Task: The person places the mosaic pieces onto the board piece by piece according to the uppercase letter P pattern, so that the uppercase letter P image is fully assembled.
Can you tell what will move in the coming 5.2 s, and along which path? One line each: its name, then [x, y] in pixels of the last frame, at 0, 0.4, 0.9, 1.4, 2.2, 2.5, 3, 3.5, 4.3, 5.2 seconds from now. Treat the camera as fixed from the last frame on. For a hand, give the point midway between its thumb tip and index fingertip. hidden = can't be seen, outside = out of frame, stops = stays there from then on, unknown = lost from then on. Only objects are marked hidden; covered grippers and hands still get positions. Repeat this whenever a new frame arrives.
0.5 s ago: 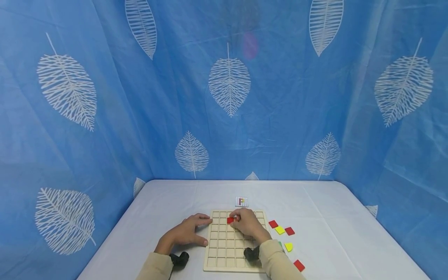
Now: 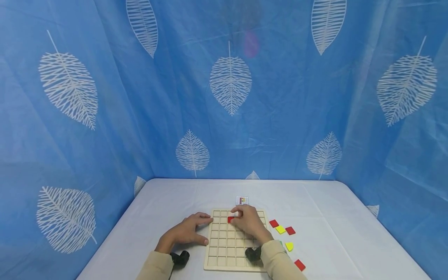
right hand: [232, 218] [236, 215] [242, 210] [252, 204] [278, 203] [287, 202] [294, 206] [294, 212] [292, 223] [291, 232]

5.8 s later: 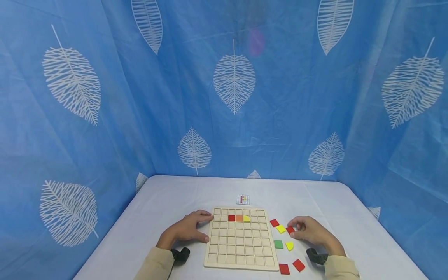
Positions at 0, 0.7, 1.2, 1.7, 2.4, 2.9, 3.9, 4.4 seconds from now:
red square mosaic tile: [290, 229] [290, 230] [291, 229] [292, 224] [285, 216] [277, 212] [252, 202] [241, 203]
right hand: [292, 233] [292, 233] [292, 232] [294, 228] [286, 218] [278, 215] [253, 205] [240, 205]

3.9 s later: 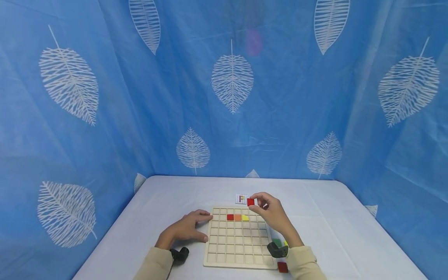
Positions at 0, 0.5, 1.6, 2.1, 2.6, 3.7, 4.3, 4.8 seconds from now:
red square mosaic tile: [251, 201] [239, 203] [232, 215] [231, 219] [230, 221] stops
right hand: [252, 204] [239, 204] [232, 217] [230, 221] [230, 224] stops

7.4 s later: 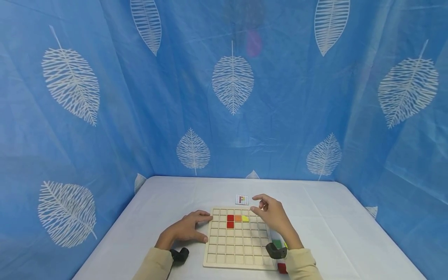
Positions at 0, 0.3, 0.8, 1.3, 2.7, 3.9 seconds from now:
right hand: [253, 206] [261, 203] [270, 201] [274, 202] [274, 217] [274, 224]

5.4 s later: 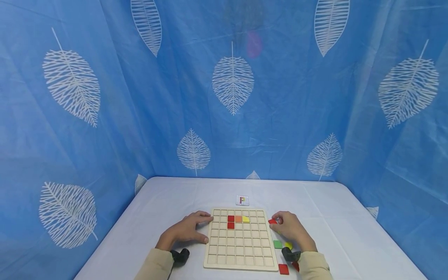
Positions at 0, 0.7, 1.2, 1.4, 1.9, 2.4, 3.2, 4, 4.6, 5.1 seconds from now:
red square mosaic tile: [272, 222] [272, 216] [269, 210] [267, 209] [265, 205] [261, 202] [247, 207] [234, 220] [232, 226] [231, 230]
right hand: [273, 224] [274, 219] [270, 213] [268, 211] [266, 209] [262, 206] [246, 211] [233, 223] [231, 230] [230, 235]

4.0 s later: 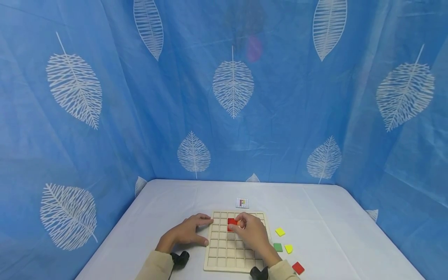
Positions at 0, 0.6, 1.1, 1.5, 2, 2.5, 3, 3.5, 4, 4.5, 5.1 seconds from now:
red square mosaic tile: [234, 222] [232, 228] [231, 232] stops
right hand: [233, 225] [231, 232] [230, 237] [230, 237] [230, 237] [230, 237] [230, 238] [230, 238] [236, 225] [245, 214] [271, 212]

